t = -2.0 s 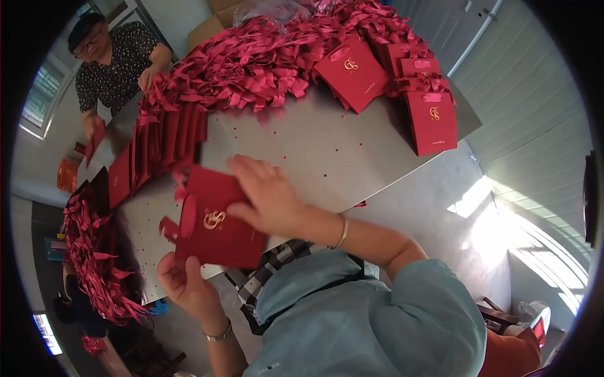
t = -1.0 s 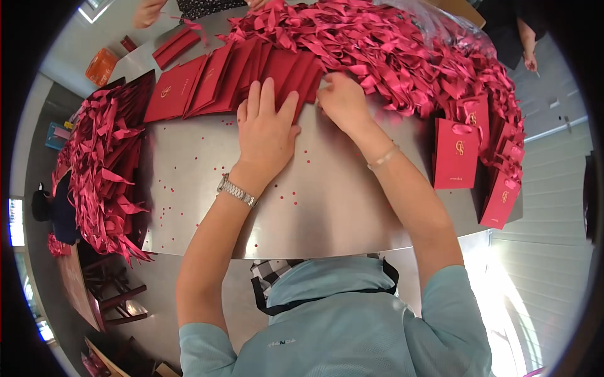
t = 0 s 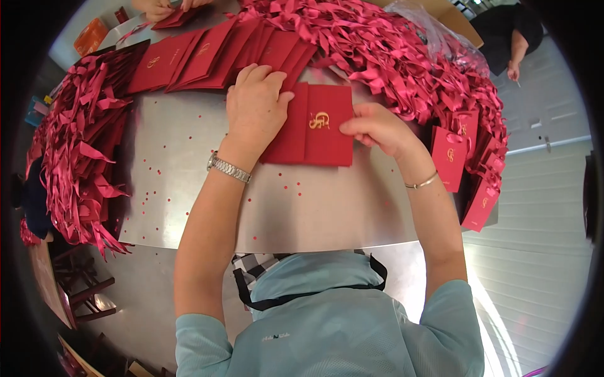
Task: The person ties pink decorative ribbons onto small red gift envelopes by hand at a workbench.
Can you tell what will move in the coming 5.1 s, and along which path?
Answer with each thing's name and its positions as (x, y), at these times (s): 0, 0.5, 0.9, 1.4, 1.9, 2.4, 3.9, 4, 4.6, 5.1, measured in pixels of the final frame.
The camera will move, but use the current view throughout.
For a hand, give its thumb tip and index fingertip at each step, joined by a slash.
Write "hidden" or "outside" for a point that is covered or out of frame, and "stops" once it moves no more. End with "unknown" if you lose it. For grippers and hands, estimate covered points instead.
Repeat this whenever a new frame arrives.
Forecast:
red gift bag with gold logo: (311, 124) (333, 192) (315, 182) (314, 190) (313, 190) (315, 187) (323, 192) (324, 192) (323, 204) (317, 198)
pink satin ribbon: hidden hidden (347, 67) (360, 131) (371, 123) (378, 134) (378, 132) (378, 131) (373, 122) (342, 156)
left hand: (283, 89)/(278, 73) (346, 155)/(367, 131) (303, 145)/(306, 140) (304, 154)/(301, 144) (305, 154)/(307, 146) (313, 157)/(324, 149) (321, 159)/(329, 149) (320, 159)/(328, 151) (317, 157)/(325, 147) (315, 143)/(326, 145)
right hand: (341, 124)/(344, 128) (357, 158)/(353, 152) (351, 81)/(350, 77) (381, 152)/(379, 143) (345, 143)/(346, 136) (340, 157)/(343, 155) (347, 157)/(349, 156) (346, 156)/(349, 156) (334, 154)/(342, 153) (332, 162)/(338, 143)

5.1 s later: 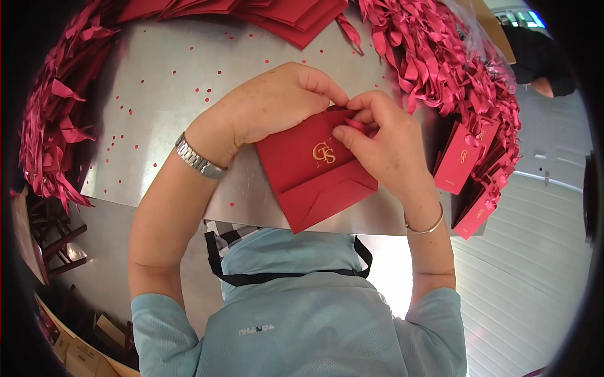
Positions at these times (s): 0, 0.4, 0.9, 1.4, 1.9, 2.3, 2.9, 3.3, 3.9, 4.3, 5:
red gift bag with gold logo: (316, 168) (313, 174) (318, 174) (317, 172) (273, 162) (274, 163) (272, 164) (267, 177) (272, 180) (264, 176) (267, 192)
pink satin ribbon: (357, 125) (350, 130) (344, 131) (346, 140) (297, 111) (302, 113) (323, 143) (241, 96) (262, 166) (271, 161) (271, 186)
left hand: (329, 102)/(340, 107) (325, 114)/(332, 112) (281, 77)/(285, 67) (259, 156)/(257, 141) (207, 162)/(202, 154) (206, 163)/(203, 155) (211, 166)/(204, 159) (211, 145)/(205, 115) (239, 141)/(236, 140) (229, 140)/(228, 134) (226, 168)/(223, 158)
right hand: (343, 129)/(356, 108) (334, 134)/(348, 115) (340, 140)/(348, 120) (393, 99)/(385, 90) (399, 106)/(396, 100) (384, 101)/(383, 93) (425, 188)/(434, 185) (270, 155)/(268, 143) (263, 150)/(256, 127) (273, 141)/(272, 136) (262, 163)/(262, 174)

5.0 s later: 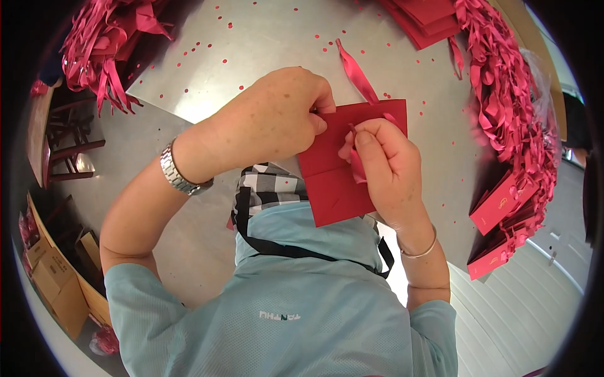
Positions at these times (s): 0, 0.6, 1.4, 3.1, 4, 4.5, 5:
red gift bag with gold logo: (347, 162) (335, 161) (328, 164) (353, 130) (369, 146) (419, 131) (418, 141)
pink satin ribbon: (357, 158) (375, 119) (334, 79) (331, 95) (336, 109) (380, 63) (373, 73)
pink satin ribbon: (457, 57) (457, 57) (457, 57) (457, 57) (457, 57) (457, 57) (441, 71)
left hand: (313, 123)/(313, 112) (304, 124)/(308, 118) (307, 122)/(316, 118) (298, 37)/(314, 21) (282, 139)/(288, 112) (273, 180)/(285, 169) (308, 197)/(328, 198)
right hand: (357, 133)/(351, 143) (334, 136)/(340, 144) (324, 133)/(338, 122) (359, 174)/(385, 132) (400, 146)/(421, 123) (400, 151)/(405, 128) (443, 119)/(436, 108)

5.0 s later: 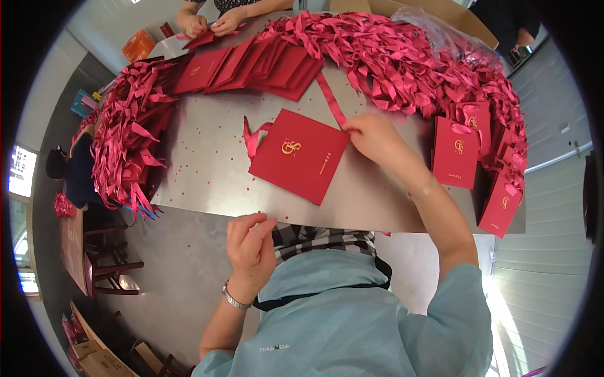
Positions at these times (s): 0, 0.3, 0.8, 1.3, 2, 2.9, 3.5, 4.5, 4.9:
red gift bag with gold logo: (298, 156) (298, 156) (309, 150) (303, 181) (300, 181) (298, 183) (294, 185) (298, 177) (294, 179)
pink satin ribbon: (251, 139) (251, 139) (260, 133) (268, 126) (268, 129) (263, 131) hidden (273, 135) (266, 138)
pink satin ribbon: (331, 100) (367, 123) (376, 138) (359, 131) (363, 132) (353, 116) (309, 150) (318, 147) (323, 151)
left hand: (265, 229)/(272, 221) (275, 179)/(279, 168) (287, 132)/(279, 126) (293, 154)/(299, 146) (290, 158)/(295, 151) (290, 156)/(295, 148) (283, 149)/(294, 146) (269, 174)/(266, 161) (263, 178)/(257, 169)
right hand: (354, 130)/(345, 127) (388, 182)/(379, 173) (378, 199)/(375, 194) (314, 159)/(316, 155) (305, 151)/(309, 152) (303, 145)/(310, 147) (293, 159)/(296, 140) (356, 108)/(346, 96) (385, 137)/(375, 126)

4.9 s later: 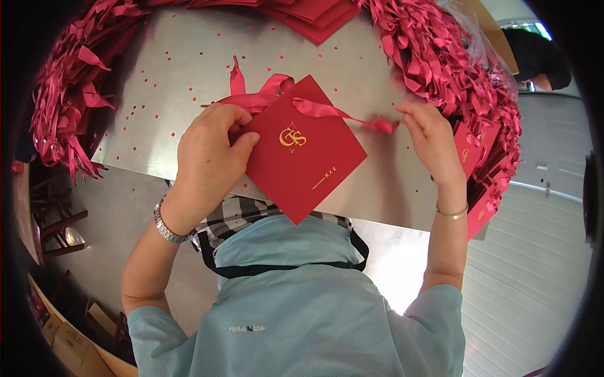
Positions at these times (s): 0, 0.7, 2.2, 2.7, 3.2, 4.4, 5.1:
red gift bag with gold logo: (302, 151) (293, 138) (251, 148) (251, 129) (267, 137) (272, 150) (261, 148)
pink satin ribbon: (274, 85) (260, 76) (252, 84) (240, 84) (246, 84) (252, 92) (254, 87)
pink satin ribbon: (326, 110) (338, 118) (241, 111) (232, 100) (255, 137) (274, 159) (238, 127)
left hand: (251, 136)/(244, 122) (248, 130)/(239, 116) (238, 150)/(240, 142) (232, 147)/(243, 138) (227, 146)/(231, 144) (223, 147)/(231, 142) (160, 102)/(173, 66)
right hand: (405, 120)/(399, 105) (412, 187)/(406, 158) (263, 147)/(272, 145) (254, 146)/(263, 142) (309, 121)/(302, 102) (310, 184)/(314, 159) (289, 193)/(304, 101)

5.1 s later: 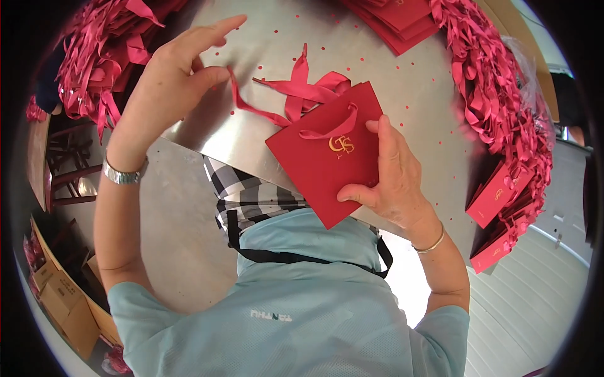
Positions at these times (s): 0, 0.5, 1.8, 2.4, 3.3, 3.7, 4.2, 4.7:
red gift bag with gold logo: (335, 154) (336, 155) (516, 226) (518, 221) (510, 219) stops
pink satin ribbon: (326, 132) (323, 118) (523, 200) (528, 211) (521, 207) (521, 207) hidden hidden
pink satin ribbon: hidden hidden hidden hidden (468, 111) (466, 130) stops
red gift bag with gold logo: hidden hidden hidden hidden (411, 33) (395, 27) (434, 35) (397, 141)
left hand: (220, 75)/(243, 39) (272, 46)/(270, 44) (389, 165)/(399, 126) (363, 148)/(374, 131) (383, 73)/(384, 52) (368, 60)/(383, 30) (383, 57)/(405, 42) (403, 76)/(426, 60)
right hand: (339, 197)/(380, 113) (337, 195)/(373, 115) (466, 187)/(503, 184) (484, 179)/(514, 177) (430, 124)/(441, 109) (412, 30)/(418, 30) (466, 37)/(468, 29) (444, 80)/(433, 57)

